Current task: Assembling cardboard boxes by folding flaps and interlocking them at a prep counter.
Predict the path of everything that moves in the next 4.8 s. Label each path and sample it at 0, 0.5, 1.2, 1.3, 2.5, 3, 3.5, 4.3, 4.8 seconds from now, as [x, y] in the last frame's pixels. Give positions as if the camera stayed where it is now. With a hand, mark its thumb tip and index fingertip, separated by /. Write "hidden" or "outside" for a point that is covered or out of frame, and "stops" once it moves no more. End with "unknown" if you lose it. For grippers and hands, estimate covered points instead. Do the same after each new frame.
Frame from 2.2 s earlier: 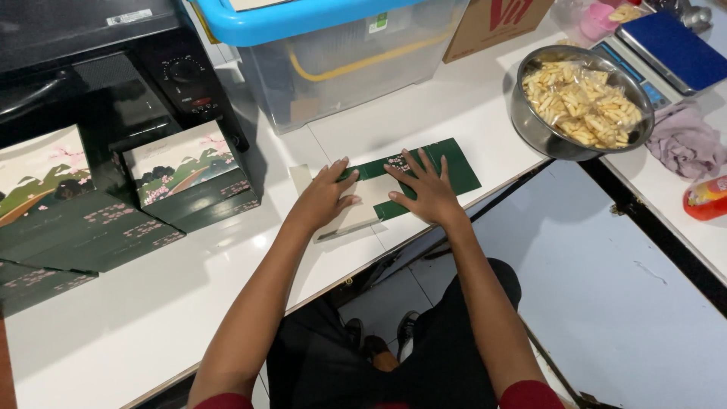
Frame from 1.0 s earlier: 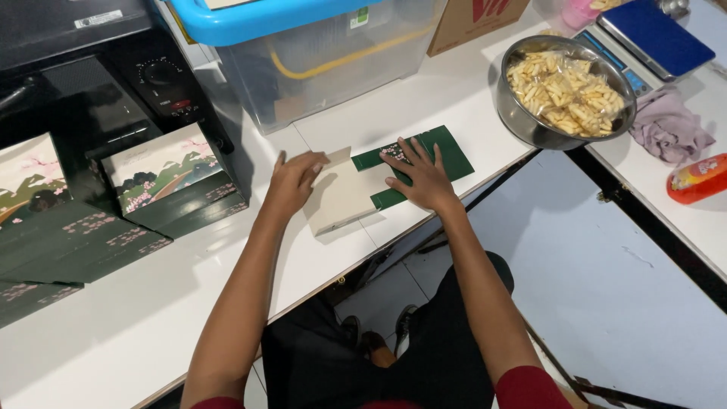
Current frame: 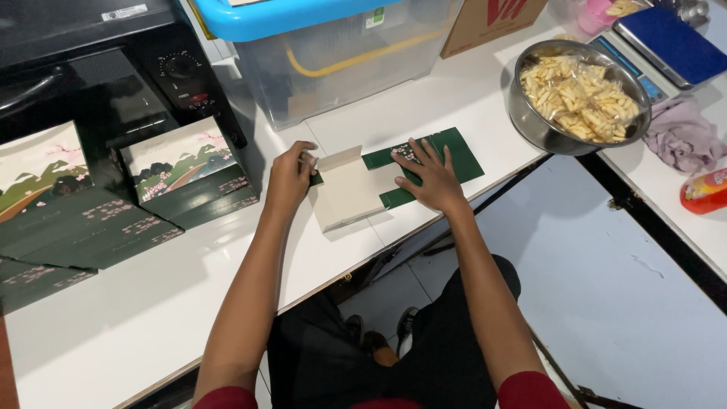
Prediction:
green folding cardboard box with beige interior: [383, 182] [385, 182] [388, 184] [389, 185] [394, 185] [394, 186] [387, 185] [398, 185] [395, 189]
left hand: [313, 159]/[315, 149] [363, 192]/[360, 164] [349, 192]/[349, 170] [332, 193]/[341, 181] [431, 228]/[418, 228] [370, 249]/[325, 213] [387, 242]/[347, 209] [396, 248]/[372, 221] [396, 259]/[382, 235]
right hand: [391, 178]/[392, 159] [390, 179]/[390, 158] [393, 178]/[393, 156] [393, 177]/[396, 156] [431, 264]/[440, 251] [403, 255]/[404, 249] [401, 253]/[393, 236] [410, 257]/[405, 233] [409, 272]/[402, 241]

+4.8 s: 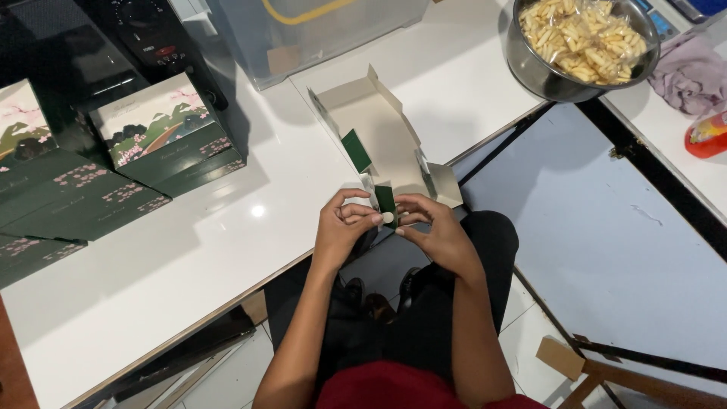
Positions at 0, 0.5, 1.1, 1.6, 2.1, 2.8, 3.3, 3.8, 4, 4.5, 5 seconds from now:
green folding cardboard box with beige interior: [382, 145] [381, 147] [384, 153] [382, 155] [387, 149] [403, 144] [423, 157] [415, 150] [410, 142] [392, 128] [386, 123]
left hand: [386, 218]/[371, 195] [379, 221]/[365, 207] [373, 226]/[361, 210] [369, 232]/[361, 208] [367, 216]/[354, 203] [325, 173]/[326, 140] [342, 141]/[350, 108] [366, 211]/[366, 208] [358, 201]/[357, 198] [369, 181]/[367, 181] [377, 169]/[372, 173]
right hand: [399, 231]/[391, 200] [390, 231]/[383, 199] [377, 234]/[377, 206] [379, 238]/[375, 210] [369, 221]/[371, 191] [399, 178]/[383, 146] [407, 199]/[386, 185] [422, 179]/[408, 191] [426, 180]/[413, 184] [415, 172]/[409, 167] [400, 185]/[404, 160]

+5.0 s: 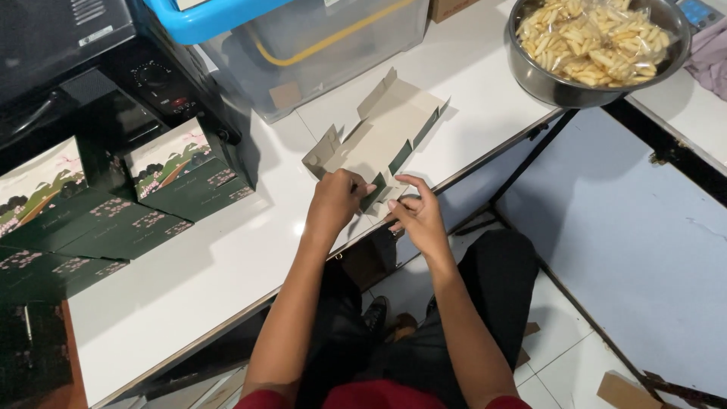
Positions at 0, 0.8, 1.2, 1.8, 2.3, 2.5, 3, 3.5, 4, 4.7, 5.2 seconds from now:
green folding cardboard box with beige interior: [375, 143] [372, 143] [373, 143] [374, 145] [389, 146] [389, 145] [392, 166] [367, 168] [359, 165] [352, 169] [353, 169]
left hand: [369, 188]/[366, 191] [369, 197]/[374, 195] [374, 197]/[382, 194] [376, 201]/[382, 194] [390, 216]/[398, 205] [375, 215]/[381, 201] [346, 218]/[352, 217] [369, 223]/[370, 218] [368, 192]/[371, 187] [381, 192]/[382, 188] [380, 187]/[379, 188]
right hand: [391, 202]/[397, 178] [388, 201]/[392, 182] [386, 199]/[392, 181] [384, 205]/[387, 186] [389, 209]/[387, 191] [398, 200]/[400, 173] [417, 189]/[413, 178] [398, 188]/[388, 191] [385, 198]/[376, 199] [373, 201]/[389, 184] [383, 195]/[393, 192]

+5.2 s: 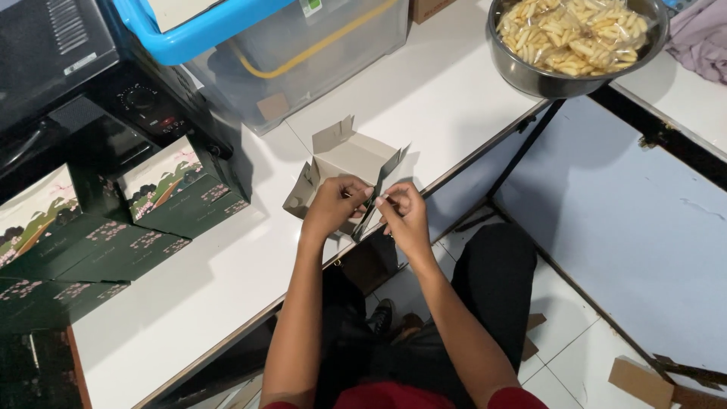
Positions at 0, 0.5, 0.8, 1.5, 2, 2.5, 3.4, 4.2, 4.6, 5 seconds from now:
left hand: [373, 192]/[373, 193] [368, 187]/[371, 191] [367, 188]/[371, 190] [369, 189]/[373, 188] [367, 197]/[371, 193] [366, 201]/[369, 196] [387, 201]/[378, 211] [360, 203]/[363, 206] [372, 212]/[367, 204] [364, 213]/[363, 214]
right hand: [377, 200]/[386, 195] [382, 202]/[390, 195] [381, 200]/[390, 195] [380, 200]/[384, 191] [374, 198]/[379, 188] [371, 202]/[379, 192] [376, 200]/[385, 194] [367, 201]/[366, 201] [373, 199]/[377, 193] [372, 202]/[382, 200]

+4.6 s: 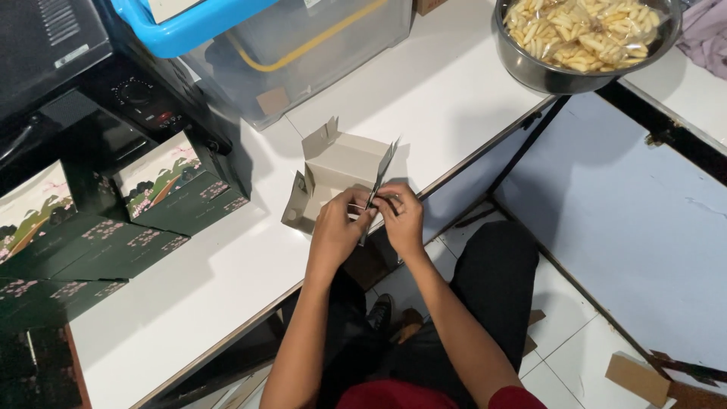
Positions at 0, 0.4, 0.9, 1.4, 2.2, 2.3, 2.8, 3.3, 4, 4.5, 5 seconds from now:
green folding cardboard box with beige interior: [338, 181] [344, 183] [342, 170] [377, 152] [369, 145] [359, 142] [364, 148] [363, 147] [370, 135] [378, 138] [382, 138]
left hand: [375, 211]/[370, 203] [367, 211]/[365, 213] [370, 190]/[368, 192] [334, 165]/[338, 153] [332, 155]/[336, 166] [326, 156]/[333, 160] [333, 160]/[340, 164] [333, 158]/[340, 155] [349, 164]/[347, 155] [354, 174]/[350, 168] [346, 169]/[329, 148]
right hand: [376, 197]/[379, 190] [374, 200]/[384, 198] [370, 202]/[383, 165] [405, 197]/[413, 148] [342, 139]/[341, 135] [332, 141]/[328, 138] [325, 140]/[325, 139] [337, 151]/[338, 142] [355, 150]/[355, 144] [362, 158]/[367, 151] [367, 166]/[369, 156]

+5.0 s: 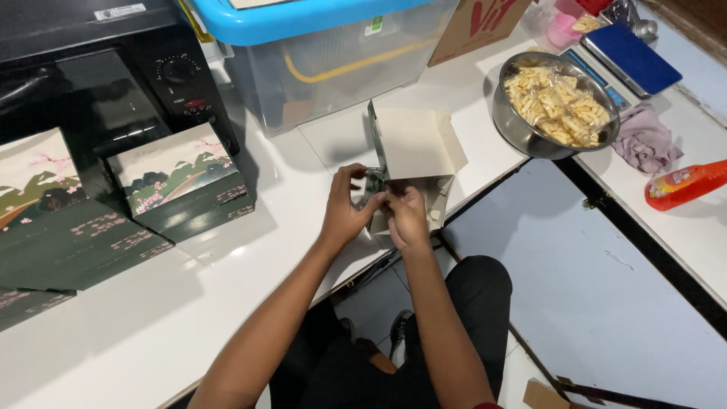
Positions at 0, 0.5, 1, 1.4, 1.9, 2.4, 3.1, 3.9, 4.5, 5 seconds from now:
green folding cardboard box with beige interior: [411, 168] [391, 166] [374, 159] [393, 165] [383, 167] [391, 183] [403, 180] [409, 182] [412, 186] [405, 185]
left hand: [384, 192]/[365, 169] [353, 182]/[350, 166] [337, 182]/[345, 173] [358, 190]/[363, 172] [358, 171]/[330, 134] [347, 187]/[352, 149] [352, 179]/[360, 172] [365, 181]/[373, 177] [374, 188]/[368, 173] [381, 194]/[368, 161]
right hand: [383, 191]/[385, 182] [365, 197]/[364, 190] [401, 172]/[416, 152] [431, 172]/[424, 191] [417, 182]/[419, 179] [355, 164]/[369, 135] [377, 170]/[382, 166] [380, 177]/[379, 178] [378, 185]/[379, 183] [393, 214]/[372, 197]

